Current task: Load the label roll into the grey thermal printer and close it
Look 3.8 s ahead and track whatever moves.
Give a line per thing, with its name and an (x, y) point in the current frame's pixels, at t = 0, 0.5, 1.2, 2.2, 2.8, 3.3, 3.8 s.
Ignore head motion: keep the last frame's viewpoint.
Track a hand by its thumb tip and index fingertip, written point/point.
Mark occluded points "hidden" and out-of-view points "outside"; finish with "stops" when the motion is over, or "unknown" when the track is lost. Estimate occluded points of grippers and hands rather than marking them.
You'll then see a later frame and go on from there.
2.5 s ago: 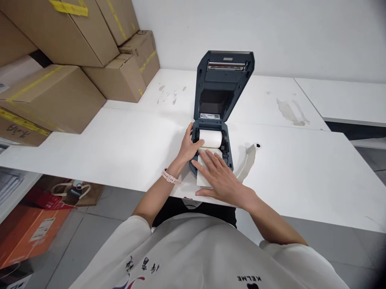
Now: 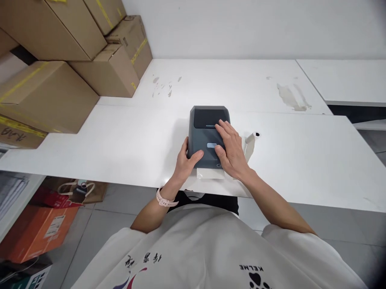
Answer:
grey thermal printer with hinged lid: (209, 136) (208, 137) (210, 137) (214, 116) (211, 106) stops
large white label roll: hidden hidden hidden (208, 130) (206, 129) (243, 104) (252, 108)
left hand: (203, 148)/(194, 135) (201, 171)/(198, 176) (191, 166)/(192, 175) (188, 122)/(184, 109) (192, 136)/(191, 124) stops
right hand: (216, 146)/(214, 124) (220, 144)/(219, 126) (218, 143)/(221, 125) (239, 104)/(263, 72) (201, 127)/(198, 115) (237, 117)/(239, 71) (243, 111)/(255, 92)

